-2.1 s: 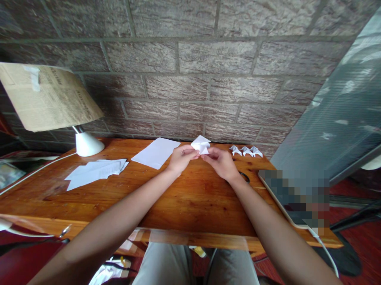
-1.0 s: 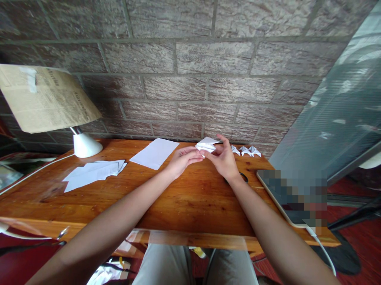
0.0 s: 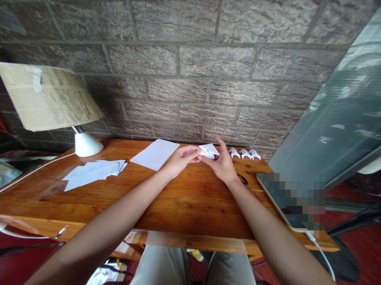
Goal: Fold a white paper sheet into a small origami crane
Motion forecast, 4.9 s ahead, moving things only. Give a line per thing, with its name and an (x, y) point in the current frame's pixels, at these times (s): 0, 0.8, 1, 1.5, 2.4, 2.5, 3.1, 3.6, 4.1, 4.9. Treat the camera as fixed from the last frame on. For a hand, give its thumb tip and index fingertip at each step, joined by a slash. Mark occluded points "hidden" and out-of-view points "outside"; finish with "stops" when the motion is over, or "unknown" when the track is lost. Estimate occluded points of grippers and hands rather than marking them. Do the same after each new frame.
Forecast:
folded white origami paper: (208, 150) (202, 158) (200, 159) (199, 159) (202, 159) stops
right hand: (200, 157)/(213, 136) (203, 155)/(205, 151) (201, 157)/(203, 155) (201, 159)/(200, 156) (204, 154)/(204, 152) (205, 153)/(205, 152) (204, 155)/(203, 152) (204, 156)/(203, 153) (203, 156)/(206, 153) (203, 156)/(202, 154)

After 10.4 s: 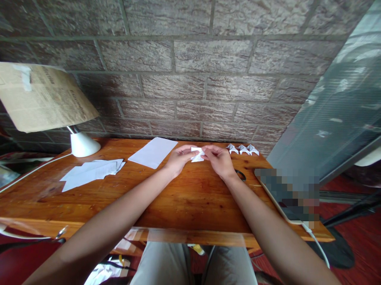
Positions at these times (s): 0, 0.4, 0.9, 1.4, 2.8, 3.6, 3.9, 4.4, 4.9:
folded white origami paper: (198, 154) (197, 153) (197, 154) (193, 154) (202, 146) (194, 146) (195, 146) (198, 153) (198, 155)
left hand: (200, 152)/(197, 147) (201, 151)/(198, 149) (197, 146)/(197, 148) (191, 142)/(190, 152) (202, 151)/(201, 144) (194, 142)/(193, 141) (194, 142)/(195, 142) (199, 148)/(199, 147) (199, 148)/(200, 148)
right hand: (202, 148)/(201, 149) (202, 147)/(201, 150) (203, 147)/(201, 149) (200, 148)/(198, 150) (210, 142)/(208, 144) (199, 148)/(201, 149) (199, 150)/(200, 148) (198, 152)/(196, 145) (200, 149)/(197, 147)

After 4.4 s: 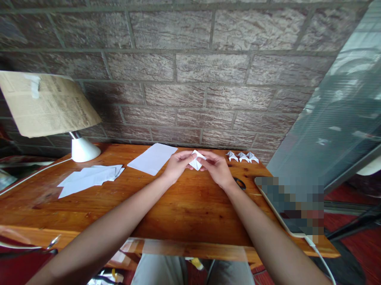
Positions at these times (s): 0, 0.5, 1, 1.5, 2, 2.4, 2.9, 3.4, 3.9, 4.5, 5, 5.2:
left hand: (198, 155)/(199, 154) (198, 155)/(199, 156) (202, 160)/(203, 159) (203, 160)/(201, 159) (203, 161)/(198, 157) (203, 160)/(200, 159) (204, 162)/(202, 163) (197, 156)/(196, 155) (198, 157)/(196, 157) (200, 159)/(198, 159) (200, 160)/(200, 160) (201, 161)/(200, 162)
right hand: (197, 160)/(195, 152) (199, 157)/(196, 155) (203, 159)/(200, 159) (202, 158)/(198, 158) (201, 158)/(198, 158) (200, 157)/(199, 158) (200, 158)/(200, 160) (201, 163)/(197, 156) (200, 162)/(198, 160) (201, 159)/(200, 163) (200, 160)/(198, 160) (202, 158)/(199, 160)

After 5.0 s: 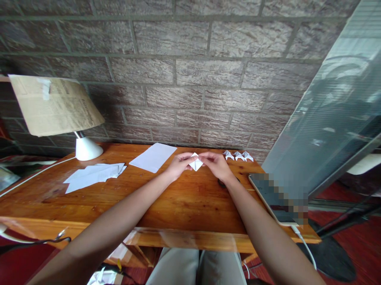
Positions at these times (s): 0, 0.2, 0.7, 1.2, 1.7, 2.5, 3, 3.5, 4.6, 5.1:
right hand: (198, 157)/(196, 158) (200, 156)/(197, 158) (199, 158)/(198, 161) (199, 159)/(198, 160) (198, 160)/(198, 163) (198, 165)/(195, 158) (199, 160)/(199, 156) (199, 160)/(200, 158) (200, 155)/(199, 160) (200, 156)/(201, 162)

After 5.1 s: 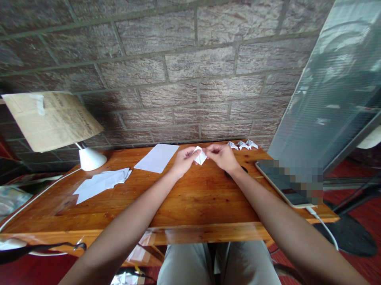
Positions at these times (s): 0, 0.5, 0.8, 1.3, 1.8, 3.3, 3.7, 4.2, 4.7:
left hand: (202, 150)/(203, 152) (199, 147)/(199, 148) (196, 145)/(196, 148) (198, 148)/(197, 149) (198, 146)/(197, 148) (198, 148)/(197, 149) (196, 146)/(193, 156) (196, 144)/(195, 153) (195, 146)/(195, 157)
right hand: (203, 150)/(205, 156) (201, 150)/(202, 156) (199, 153)/(200, 157) (202, 149)/(201, 152) (198, 157)/(196, 156) (197, 157)/(198, 161) (198, 152)/(198, 159) (202, 147)/(202, 158) (203, 145)/(203, 154)

